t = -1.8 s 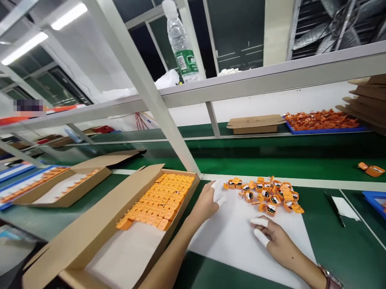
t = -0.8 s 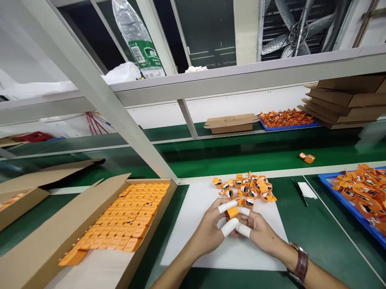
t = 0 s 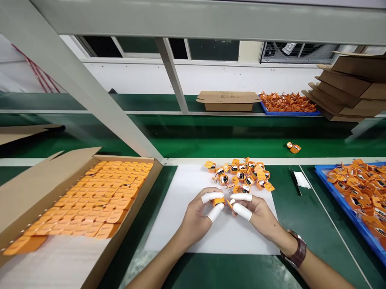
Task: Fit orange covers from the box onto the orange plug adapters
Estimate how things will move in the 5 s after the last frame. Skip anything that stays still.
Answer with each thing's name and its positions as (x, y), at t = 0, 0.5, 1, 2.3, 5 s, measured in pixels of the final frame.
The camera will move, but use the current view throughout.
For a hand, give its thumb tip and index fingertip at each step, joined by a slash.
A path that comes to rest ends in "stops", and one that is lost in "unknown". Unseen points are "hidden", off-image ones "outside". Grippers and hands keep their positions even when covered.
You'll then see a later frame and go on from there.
orange plug adapter with cover: (220, 201) (223, 205) (225, 205) (224, 211) hidden
orange plug adapter: (294, 148) (294, 148) (294, 148) (294, 148) outside
left hand: (220, 204)/(224, 197) (225, 208)/(230, 198) (228, 206)/(225, 200) (226, 216)/(232, 202) unknown
right hand: (234, 208)/(229, 199) (233, 210)/(230, 200) (235, 214)/(225, 204) (227, 218)/(222, 205) outside

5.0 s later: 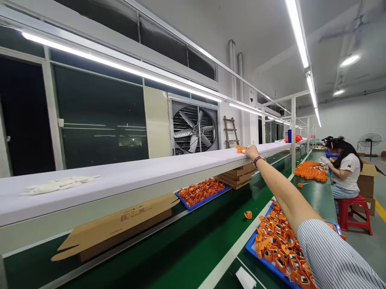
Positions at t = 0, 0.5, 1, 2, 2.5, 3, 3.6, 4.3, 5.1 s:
right hand: (243, 149)/(245, 148) (243, 150)/(245, 149) (233, 173)/(230, 168) unknown

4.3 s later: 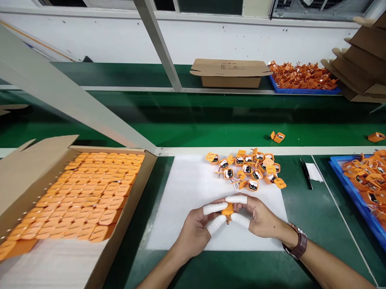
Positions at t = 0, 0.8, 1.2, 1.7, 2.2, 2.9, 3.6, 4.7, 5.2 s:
orange plug adapter with cover: (228, 210) (228, 214) (226, 215) (226, 216) (225, 219) (219, 210) (224, 211) (227, 209) (226, 208)
orange plug adapter: (278, 137) (278, 137) (249, 134) (200, 150) (204, 164) stops
left hand: (227, 220)/(230, 207) (228, 223)/(228, 205) (230, 223)/(231, 203) (231, 224)/(231, 205) (229, 226)/(231, 205) (208, 201)/(213, 191) (225, 221)/(226, 202) (224, 216)/(229, 204) (224, 216)/(229, 201)
right hand: (231, 219)/(224, 202) (261, 169)/(253, 157) (249, 138)/(246, 137) (198, 155)/(193, 153) unknown

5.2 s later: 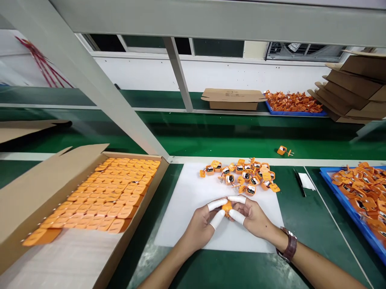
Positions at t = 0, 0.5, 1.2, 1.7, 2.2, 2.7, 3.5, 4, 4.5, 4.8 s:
orange plug adapter: (282, 151) (282, 151) (282, 151) (282, 151) (282, 151) (208, 154) (201, 170) stops
left hand: (225, 213)/(229, 201) (227, 214)/(231, 205) (226, 214)/(229, 200) (229, 213)/(230, 202) (229, 217)/(231, 204) (229, 221)/(233, 206) (224, 220)/(229, 205) (229, 217)/(232, 206) (229, 215)/(231, 204) (230, 220)/(231, 203)
right hand: (229, 214)/(227, 200) (227, 215)/(225, 201) (230, 212)/(228, 197) (228, 215)/(226, 199) (247, 157)/(245, 146) (215, 156)/(210, 150) (198, 177)/(192, 172) (229, 219)/(226, 205) (230, 212)/(227, 201) (232, 212)/(228, 200)

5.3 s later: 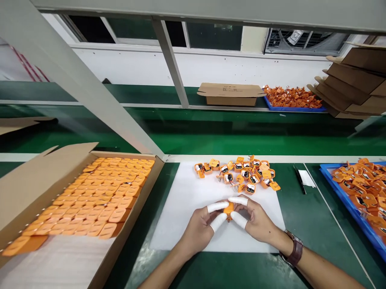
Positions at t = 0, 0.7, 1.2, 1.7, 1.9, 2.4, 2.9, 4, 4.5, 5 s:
left hand: (229, 216)/(230, 206) (229, 214)/(231, 205) (230, 220)/(229, 201) (231, 223)/(230, 204) (229, 219)/(229, 204) (225, 212)/(228, 204) (222, 209)/(225, 204) (228, 220)/(225, 204) stops
right hand: (231, 214)/(227, 200) (231, 212)/(227, 198) (233, 213)/(228, 199) (237, 208)/(234, 200) (236, 210)/(233, 200) (235, 207)/(238, 212) (232, 215)/(230, 206) (230, 217)/(225, 204) (232, 217)/(227, 205) (229, 215)/(226, 202)

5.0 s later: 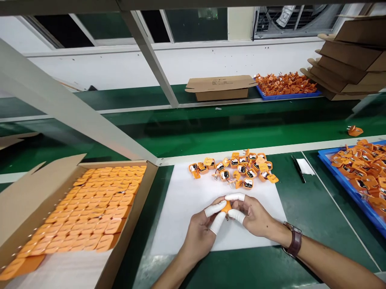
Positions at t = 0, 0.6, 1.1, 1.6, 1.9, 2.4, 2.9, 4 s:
orange plug adapter with cover: (226, 207) (226, 209) (225, 212) (207, 202) (28, 248) (19, 270) outside hidden
left hand: (226, 216)/(228, 204) (228, 220)/(224, 198) (228, 221)/(227, 203) (206, 213)/(203, 198) (26, 262)/(6, 241) (29, 272)/(28, 265) outside (228, 210)/(229, 217)
right hand: (227, 214)/(223, 201) (230, 212)/(227, 197) (229, 211)/(227, 205) (233, 209)/(227, 202) (235, 215)/(228, 204) (240, 218)/(230, 202) (236, 219)/(229, 206) (296, 143)/(296, 135)

